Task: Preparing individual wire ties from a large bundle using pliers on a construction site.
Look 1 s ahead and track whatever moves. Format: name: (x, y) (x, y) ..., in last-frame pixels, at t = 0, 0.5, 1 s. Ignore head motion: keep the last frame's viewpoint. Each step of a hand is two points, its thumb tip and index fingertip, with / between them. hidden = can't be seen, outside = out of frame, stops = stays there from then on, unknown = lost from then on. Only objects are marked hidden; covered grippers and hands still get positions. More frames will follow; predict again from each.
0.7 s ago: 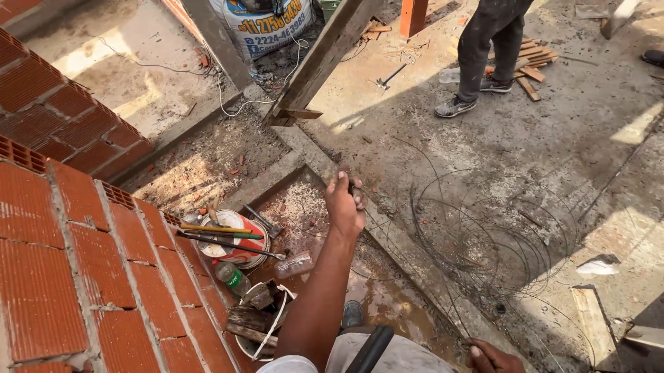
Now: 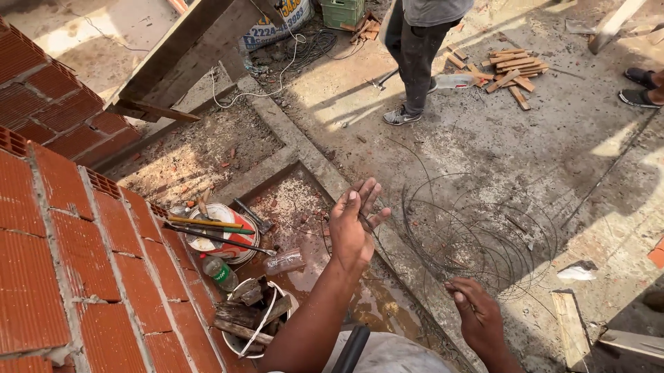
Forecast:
thin dark tie wire strand: (408, 257) (382, 248) (375, 245)
left hand: (355, 190)/(363, 182) (341, 194)/(360, 181) (332, 182)/(347, 173)
right hand: (456, 294)/(445, 285) (426, 282)/(413, 277) (399, 290)/(389, 293)

